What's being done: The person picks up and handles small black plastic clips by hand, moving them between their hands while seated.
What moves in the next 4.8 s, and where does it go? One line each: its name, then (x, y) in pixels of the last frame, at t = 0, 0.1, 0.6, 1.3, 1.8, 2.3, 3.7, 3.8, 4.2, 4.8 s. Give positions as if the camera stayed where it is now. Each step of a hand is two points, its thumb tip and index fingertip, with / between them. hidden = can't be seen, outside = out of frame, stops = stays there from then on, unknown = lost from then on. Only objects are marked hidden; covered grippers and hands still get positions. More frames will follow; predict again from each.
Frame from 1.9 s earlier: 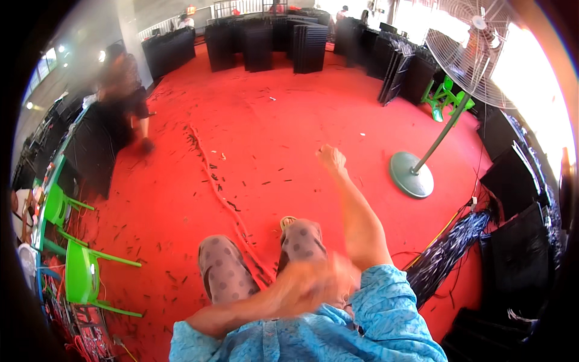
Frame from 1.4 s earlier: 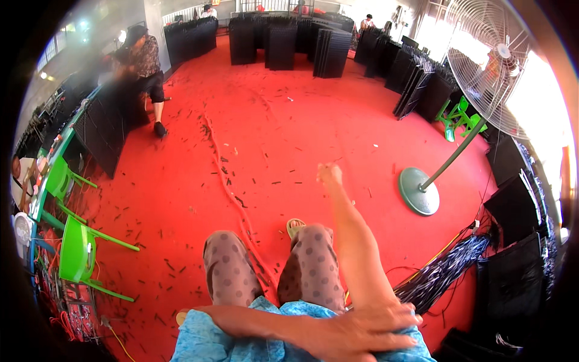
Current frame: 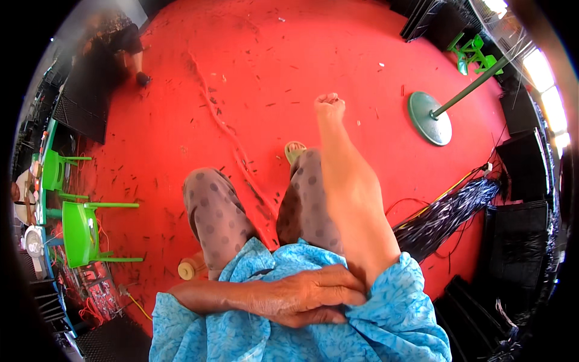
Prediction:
left hand: (337, 304)/(357, 285) (326, 269)/(343, 249) (345, 304)/(367, 275) (348, 176)/(355, 162) (399, 271)/(426, 234) (217, 152)/(207, 138) (211, 163)/(204, 162) stops
right hand: (332, 96)/(330, 96) (326, 110)/(323, 108) (335, 116)/(330, 113) (324, 114)/(324, 114) (323, 113)/(322, 114) (329, 103)/(322, 105) (300, 138)/(302, 136) (299, 139)/(301, 136) (295, 141)/(296, 136) (289, 141)/(293, 138)

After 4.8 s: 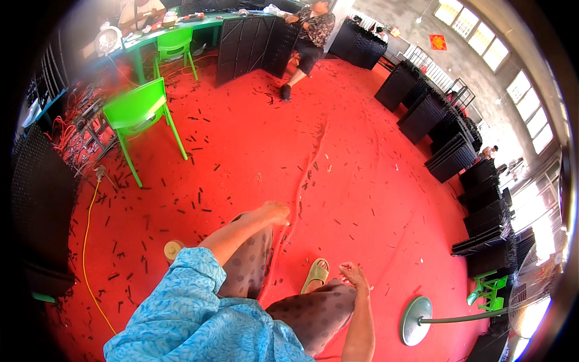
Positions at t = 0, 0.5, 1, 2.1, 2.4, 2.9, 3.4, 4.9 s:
right hand: (339, 265)/(341, 265) (340, 264)/(342, 265) (340, 266)/(342, 265) (339, 262)/(341, 258) (337, 261)/(340, 256) (341, 260)/(341, 258) (340, 259)/(341, 258) (340, 253)/(338, 250)

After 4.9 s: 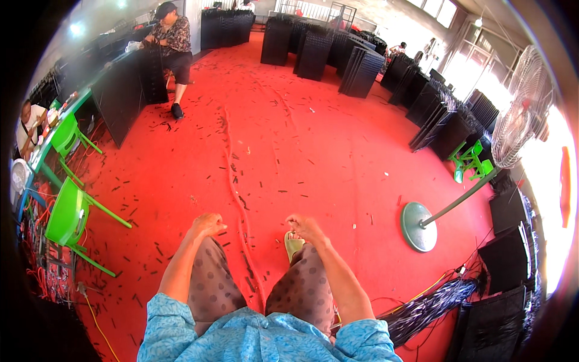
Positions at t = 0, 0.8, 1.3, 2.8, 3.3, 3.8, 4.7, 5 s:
right hand: (292, 220)/(289, 219) (291, 211)/(291, 217) (291, 211)/(292, 213) (296, 211)/(295, 208) (305, 206)/(302, 203) (307, 204)/(306, 204) (303, 208)/(302, 209) (303, 209)/(302, 210)

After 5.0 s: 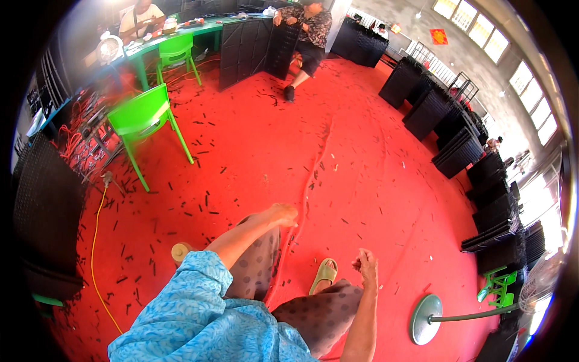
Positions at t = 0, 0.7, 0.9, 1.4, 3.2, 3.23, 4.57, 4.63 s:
right hand: (362, 248)/(360, 249) (360, 251)/(358, 249) (358, 253)/(357, 251) (359, 252)/(356, 251) (357, 257)/(355, 258) stops

